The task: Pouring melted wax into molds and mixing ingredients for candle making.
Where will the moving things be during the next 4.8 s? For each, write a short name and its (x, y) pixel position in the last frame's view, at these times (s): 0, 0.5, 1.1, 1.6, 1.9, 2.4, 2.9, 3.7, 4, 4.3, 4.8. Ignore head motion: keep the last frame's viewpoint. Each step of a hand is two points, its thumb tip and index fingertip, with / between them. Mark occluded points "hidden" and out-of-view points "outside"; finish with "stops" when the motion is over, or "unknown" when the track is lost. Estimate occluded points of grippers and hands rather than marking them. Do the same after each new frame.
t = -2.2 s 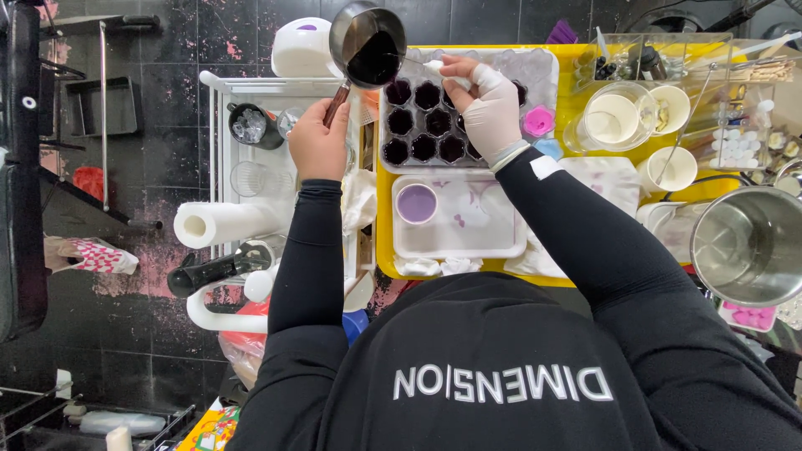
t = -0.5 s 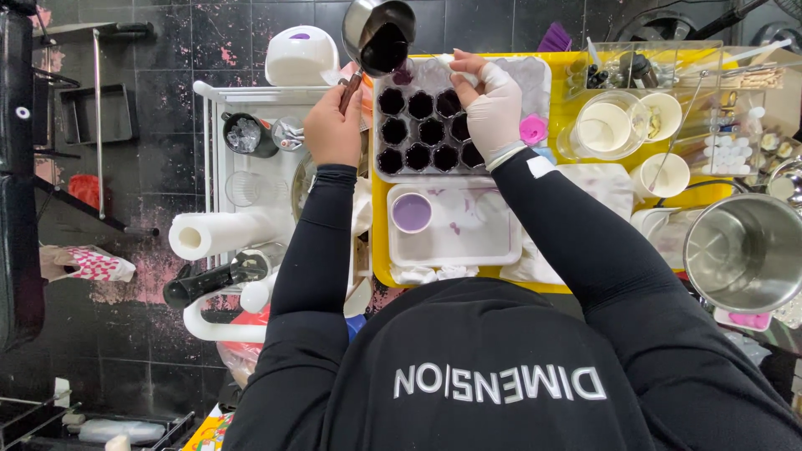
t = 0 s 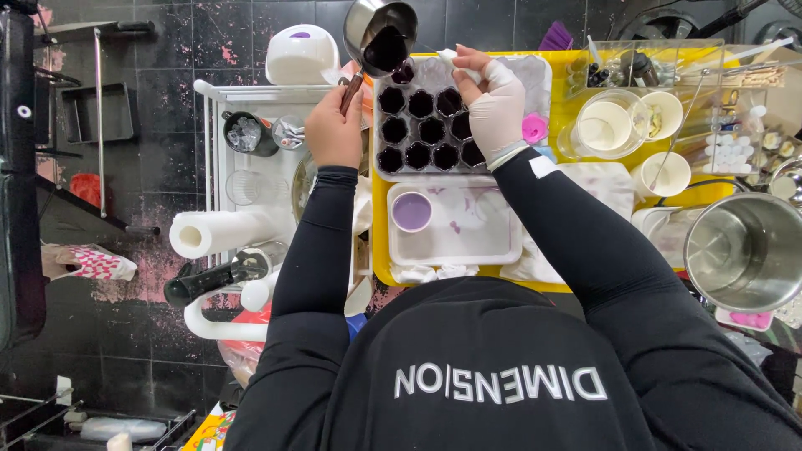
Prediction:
small steel saucepan with wooden handle: (380, 35) (380, 34) (381, 33) (375, 36) (374, 37) (404, 51) (567, 155) (782, 233) (738, 249) (726, 244) (730, 244)
long metal spoon with white handle: (445, 54) (445, 52) (445, 52) (444, 52) (445, 52) (510, 81) (685, 208) outside outside outside outside
left hand: (359, 92)/(350, 89) (358, 93)/(347, 87) (357, 92)/(347, 84) (353, 89)/(346, 88) (348, 86)/(344, 97) (363, 112)/(363, 121) (492, 190)/(484, 204) (696, 247)/(673, 260) (676, 250)/(652, 264) (669, 241)/(646, 258) (677, 242)/(652, 236)
right hand: (456, 74)/(454, 64) (457, 73)/(457, 62) (459, 73)/(457, 62) (457, 73)/(457, 62) (458, 71)/(459, 60) (541, 96)/(553, 77) (764, 195)/(771, 181) outside outside outside outside

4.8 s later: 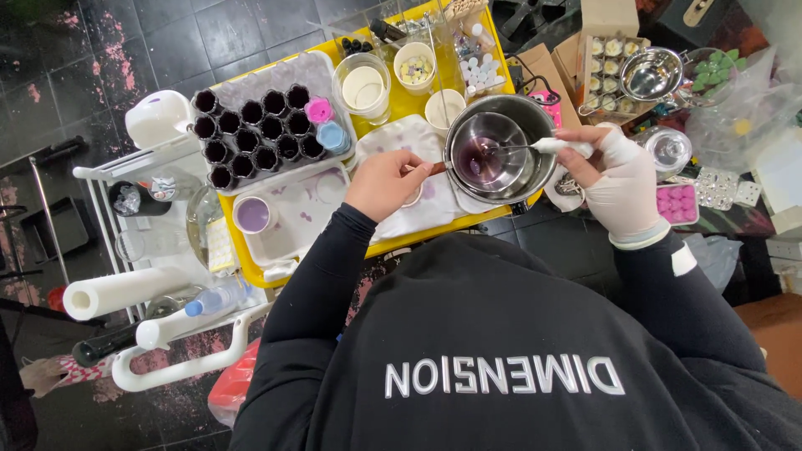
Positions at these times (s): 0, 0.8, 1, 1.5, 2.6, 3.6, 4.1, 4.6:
long metal spoon with white handle: (536, 145) (532, 161) (500, 180) (507, 166) (505, 171) (530, 124) (528, 122) (497, 129)
left hand: (429, 167)/(421, 169) (424, 179)/(423, 170) (425, 180)/(423, 169) (425, 179)/(422, 166) (427, 176)/(421, 163) (422, 192)/(378, 149) (357, 221)/(322, 197) (341, 223)/(318, 200)
right hand: (561, 152)/(562, 136) (546, 171)/(542, 156) (520, 198)/(512, 183) (526, 187)/(513, 174) (526, 193)/(510, 181) (557, 114)/(563, 87) (557, 119)/(560, 102) (518, 131)/(518, 137)

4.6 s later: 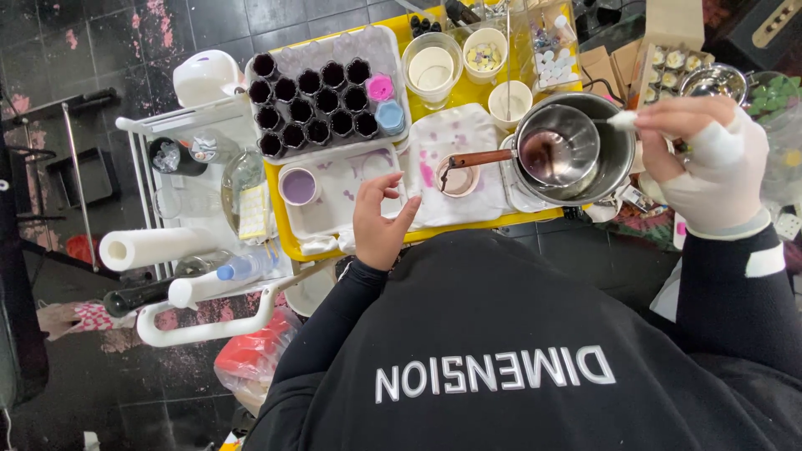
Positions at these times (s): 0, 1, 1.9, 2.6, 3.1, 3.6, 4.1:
long metal spoon with white handle: (614, 120) (599, 66) (504, 43) (514, 59) stops
paper cup of purple wax: (298, 187) (298, 187) (298, 187) (298, 183) (311, 180) (500, 198) (572, 183)
left hand: (418, 202)/(399, 175) (418, 203)/(403, 183) (421, 208)/(406, 194) (320, 184)/(249, 181) (326, 184)/(248, 160) (526, 238)/(448, 153) (617, 225)/(601, 113)
right hand: (646, 123)/(649, 129) (663, 59)/(670, 50) (506, 43)/(489, 24) (517, 67)/(490, 40) (503, 156)/(490, 121) (506, 266)/(508, 122) (608, 221)/(610, 121)

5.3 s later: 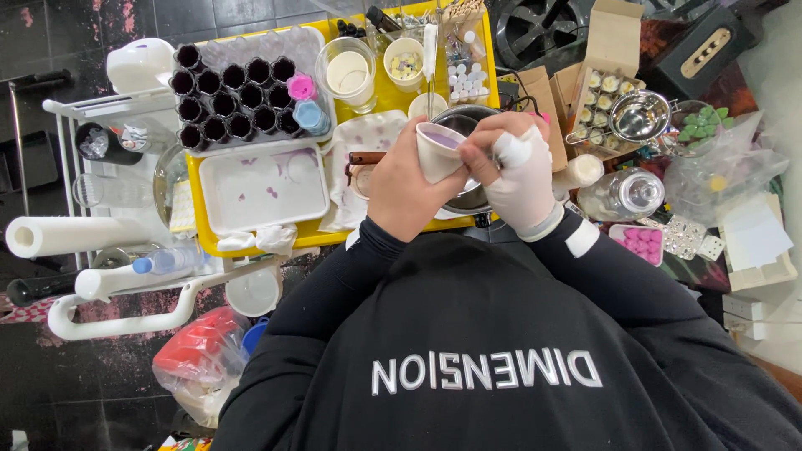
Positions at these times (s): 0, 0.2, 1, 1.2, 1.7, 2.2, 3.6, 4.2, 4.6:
paper cup of purple wax: (440, 149) (436, 151) (401, 166) (401, 167) (403, 169) (423, 174) (393, 190) stops
left hand: (468, 168)/(422, 117) (463, 170)/(414, 114) (431, 183)/(379, 126) (431, 183)/(380, 126) (434, 185)/(383, 127) (450, 197)/(412, 136) (430, 201)/(387, 151) (426, 205)/(383, 154) (424, 206)/(384, 154)
right hand: (462, 152)/(470, 148) (475, 145)/(483, 138) (488, 181)/(482, 148) (495, 196)/(492, 154) (516, 202)/(513, 163) (453, 197)/(462, 168) (489, 176)/(579, 91) (497, 182)/(578, 115) (508, 193)/(574, 116)

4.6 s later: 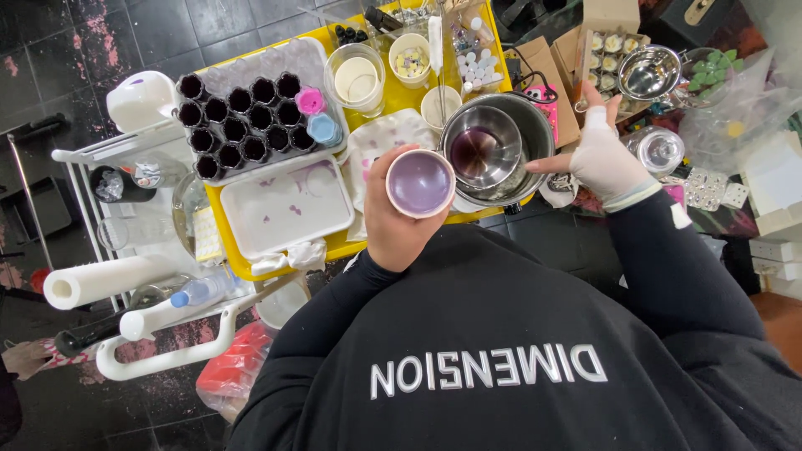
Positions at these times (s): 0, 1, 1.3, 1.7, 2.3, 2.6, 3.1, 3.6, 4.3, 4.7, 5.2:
paper cup of purple wax: (420, 183) (478, 203) (476, 199) (476, 197) (480, 212) (479, 199) (476, 199) (475, 198) (480, 204) (469, 185) (475, 204)
left hand: (451, 195)/(405, 149) (487, 207)/(476, 145) (488, 209)/(477, 152) (491, 213)/(479, 148) (483, 246)/(455, 117) (488, 207)/(477, 132) (488, 206)/(489, 141) (482, 205)/(475, 139) (485, 215)/(457, 133) (484, 201)/(457, 142) (483, 219)/(466, 134)
right hand: (530, 170)/(586, 82) (446, 234)/(458, 169) (444, 229)/(457, 171) (446, 227)/(461, 171) (461, 255)/(456, 166) (446, 234)/(468, 167) (442, 224)/(470, 168) (442, 230)/(454, 163) (448, 233)/(459, 171) (446, 229)/(467, 142) (447, 245)/(445, 179)

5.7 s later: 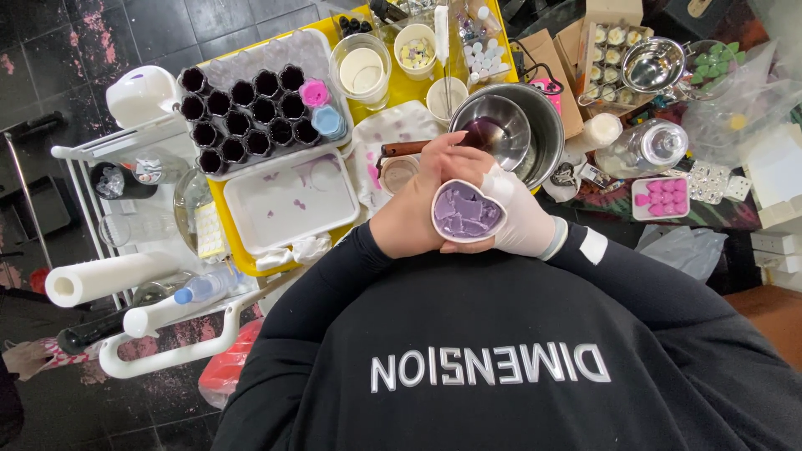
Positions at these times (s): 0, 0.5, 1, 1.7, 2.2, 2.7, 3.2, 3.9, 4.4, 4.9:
paper cup of purple wax: (467, 210) (468, 173) (466, 202) (468, 210) (470, 211) (469, 179) (464, 202) (470, 212) (449, 163) (454, 139)
left hand: (479, 225)/(458, 133) (487, 203)/(450, 135) (478, 207)/(467, 154) (471, 220)/(484, 178) (474, 220)/(470, 177) (482, 210)/(456, 145) (480, 217)/(481, 168) (468, 244)/(472, 178) (474, 188)/(426, 139) (458, 165)/(450, 112)
right hand: (447, 250)/(442, 166) (449, 217)/(478, 127) (438, 241)/(444, 150) (442, 249)/(434, 169) (446, 250)/(447, 192) (446, 223)/(458, 137) (448, 255)/(434, 167) (452, 244)/(443, 197) (465, 220)/(497, 87) (520, 173)/(553, 94)

